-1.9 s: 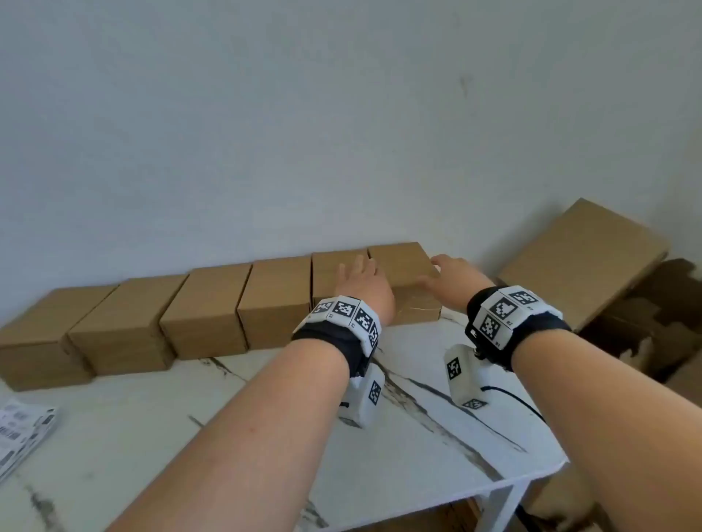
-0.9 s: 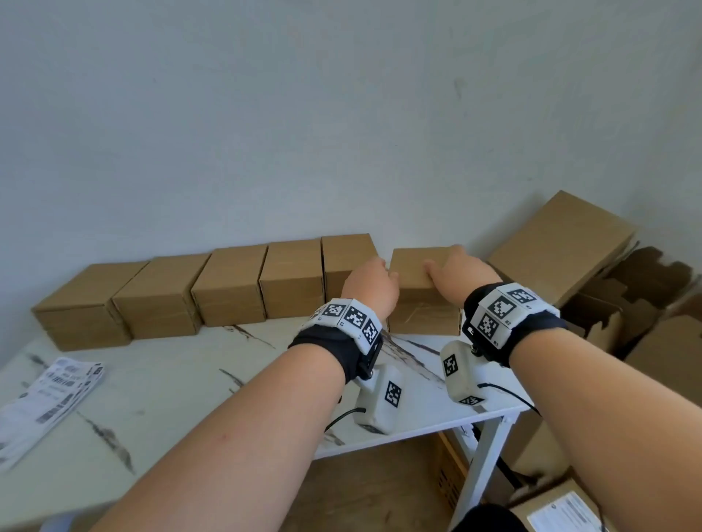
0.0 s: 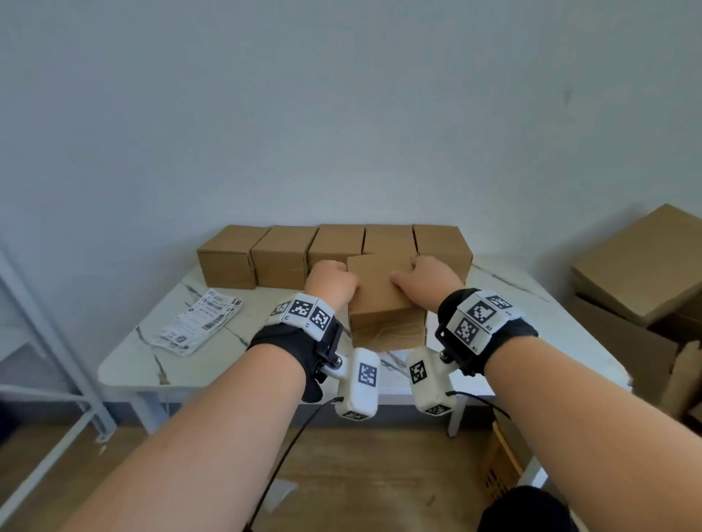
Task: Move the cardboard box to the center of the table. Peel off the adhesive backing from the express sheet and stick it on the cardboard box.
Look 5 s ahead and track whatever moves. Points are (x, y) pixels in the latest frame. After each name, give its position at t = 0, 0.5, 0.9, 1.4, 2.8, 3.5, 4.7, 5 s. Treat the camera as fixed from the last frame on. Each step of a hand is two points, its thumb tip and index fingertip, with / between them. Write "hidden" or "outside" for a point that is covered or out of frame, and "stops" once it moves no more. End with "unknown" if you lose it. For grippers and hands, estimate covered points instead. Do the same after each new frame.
small brown cardboard box: (385, 301) (356, 296) (375, 301) stops
printed express label: hidden hidden hidden hidden (294, 236) (351, 269) (360, 263) (359, 264)
left hand: (356, 282)/(359, 287) (334, 271)/(330, 264) (221, 280)/(232, 275) (201, 323)/(203, 316) (272, 225)/(276, 224) (361, 230)/(361, 231) (373, 224)/(371, 226) (374, 225)/(372, 227)
right hand: (396, 273)/(406, 283) (367, 271)/(380, 258) (282, 256)/(286, 239) (263, 297)/(270, 284) (326, 216)/(334, 201) (385, 245)/(382, 244) (399, 240)/(396, 247) (400, 243)/(397, 249)

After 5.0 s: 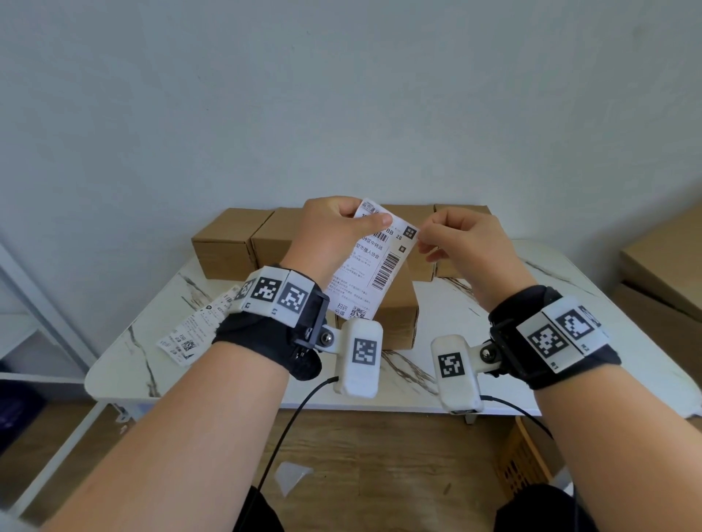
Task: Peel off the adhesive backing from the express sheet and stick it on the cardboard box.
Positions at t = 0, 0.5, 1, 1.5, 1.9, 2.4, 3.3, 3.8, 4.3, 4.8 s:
printed express label: (372, 261) (376, 274) (380, 277) (390, 254) (394, 235) (424, 212) (434, 215) (416, 217) (399, 217) (373, 248)
white label backing paper: hidden hidden hidden hidden (427, 231) (481, 238) (483, 292) (474, 290) stops
left hand: (390, 214)/(387, 216) (387, 229)/(377, 209) (412, 237)/(411, 241) (399, 236)/(401, 240) (374, 213)/(379, 214) (383, 203)/(389, 202) (404, 200)/(409, 199) (408, 181)/(414, 193) (375, 195)/(355, 188) (355, 247)/(339, 235)
right hand: (422, 235)/(419, 242) (416, 241)/(415, 252) (410, 241)/(405, 249) (412, 241)/(413, 252) (451, 237)/(443, 244) (522, 253)/(517, 257) (537, 289)/(532, 286) (423, 224)/(433, 224) (428, 215)/(426, 228) (388, 257)/(401, 242)

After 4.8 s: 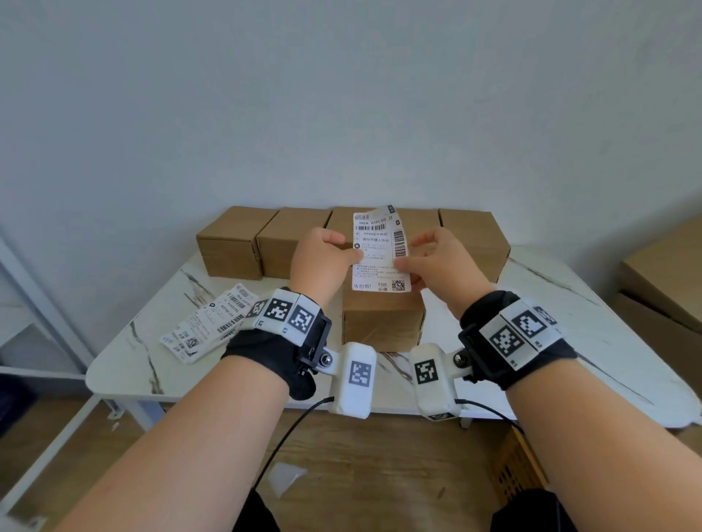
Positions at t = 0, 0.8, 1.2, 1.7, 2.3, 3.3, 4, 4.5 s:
printed express label: (381, 250) (381, 267) (380, 270) (382, 270) (381, 275) stops
left hand: (363, 248)/(347, 236) (362, 266)/(348, 248) (364, 267)/(350, 249) (365, 270)/(355, 251) (366, 272)/(378, 268) (371, 268)/(364, 248) (373, 290)/(366, 262) (364, 283)/(372, 266)
right hand: (396, 259)/(408, 246) (394, 274)/(406, 253) (395, 276)/(405, 256) (395, 279)/(403, 258) (406, 270)/(384, 267) (396, 264)/(386, 262) (389, 290)/(388, 271) (408, 289)/(389, 273)

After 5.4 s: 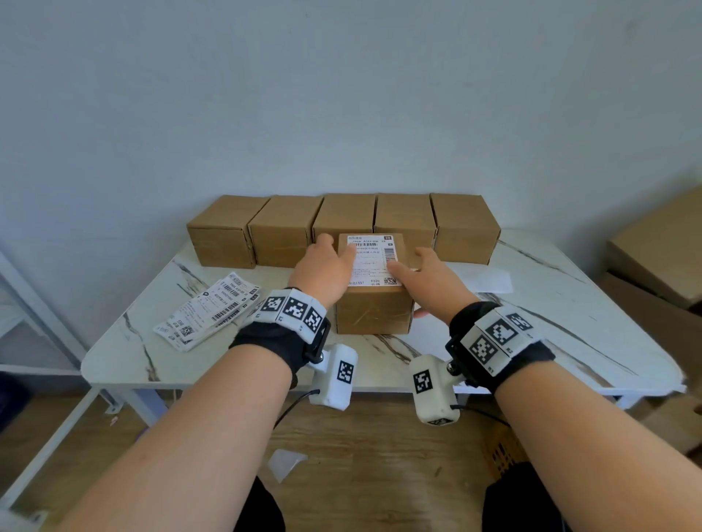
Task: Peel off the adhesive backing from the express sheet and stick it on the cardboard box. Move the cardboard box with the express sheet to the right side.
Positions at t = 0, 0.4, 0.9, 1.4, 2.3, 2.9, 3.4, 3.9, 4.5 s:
small brown cardboard box: (373, 285) (435, 223) (549, 185) (533, 218) (511, 229) (528, 228) stops
small brown cardboard box: (465, 228) (465, 228) (465, 228) (465, 228) (465, 228) (472, 220) (488, 160) (420, 238) (369, 282)
printed express label: (372, 260) (432, 198) (552, 163) (535, 200) (518, 198) (534, 209) stops
left hand: (350, 241)/(337, 246) (411, 181)/(400, 190) (546, 168)/(543, 163) (530, 210)/(520, 219) (459, 212)/(445, 209) (447, 218)/(434, 221) (456, 162)/(439, 156) (403, 229)/(382, 213) (353, 262)/(351, 264)
right hand: (389, 261)/(412, 247) (473, 202)/(482, 207) (596, 175)/(588, 178) (575, 208)/(575, 211) (534, 195)/(529, 191) (492, 226)/(492, 241) (517, 173)/(515, 180) (433, 216)/(449, 234) (380, 262)/(391, 274)

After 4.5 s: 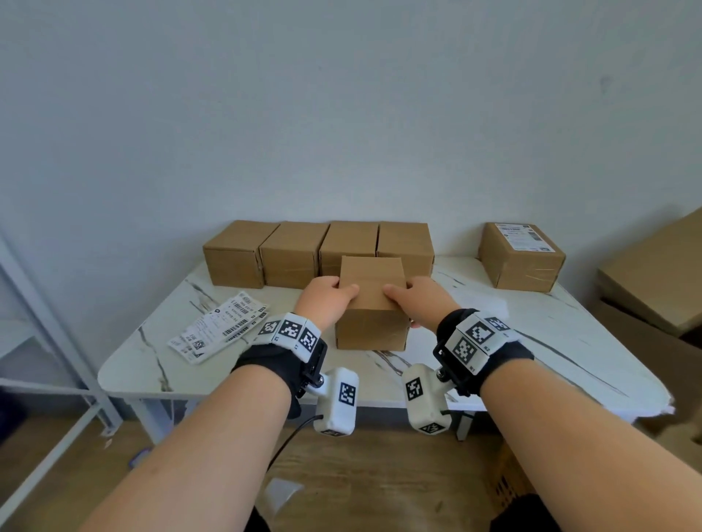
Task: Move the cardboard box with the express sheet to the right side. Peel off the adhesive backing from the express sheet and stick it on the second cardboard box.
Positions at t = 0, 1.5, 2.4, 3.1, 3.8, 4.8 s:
printed express label: hidden (230, 324) (333, 258) (369, 226) (380, 221) (391, 250)
left hand: (357, 283)/(356, 286) (200, 312)/(202, 314) (321, 270)/(324, 264) (375, 249)/(372, 239) (385, 242)/(382, 232) (402, 263)/(402, 267)
right hand: (382, 284)/(392, 295) (257, 320)/(273, 301) (359, 235)/(362, 223) (396, 260)/(397, 255) (414, 268)/(413, 254) (410, 272)/(423, 266)

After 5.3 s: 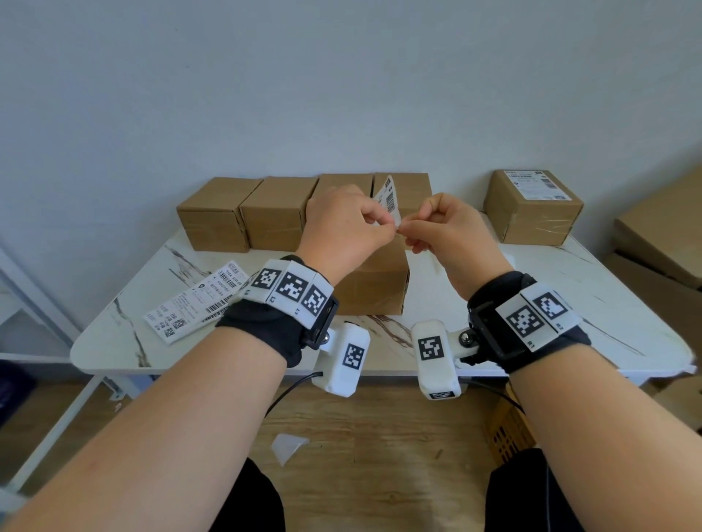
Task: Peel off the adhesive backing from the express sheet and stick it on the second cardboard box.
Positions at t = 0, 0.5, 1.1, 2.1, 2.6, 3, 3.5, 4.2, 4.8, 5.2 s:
printed express label: (387, 201) (392, 206) (399, 209) (405, 196) (431, 190) (436, 205) (446, 209) (393, 189) (364, 225) (364, 228)
white label backing paper: hidden hidden (425, 209) (486, 248) (490, 258) (476, 258) stops
left hand: (400, 217)/(397, 222) (391, 224)/(392, 230) (374, 188)/(379, 190) (372, 158)/(373, 165) (389, 159)/(395, 159) (404, 166)/(409, 170) (438, 192)/(442, 195) (364, 198)/(367, 199) (346, 237)/(332, 224) (349, 238)/(335, 222)
right hand: (403, 228)/(418, 219) (399, 233)/(416, 223) (445, 227)/(430, 221) (500, 266)/(503, 268) (502, 265)/(507, 266) (472, 188)/(460, 217) (465, 201)/(458, 213) (410, 213)/(415, 207) (380, 239)/(396, 212) (382, 242)/(396, 213)

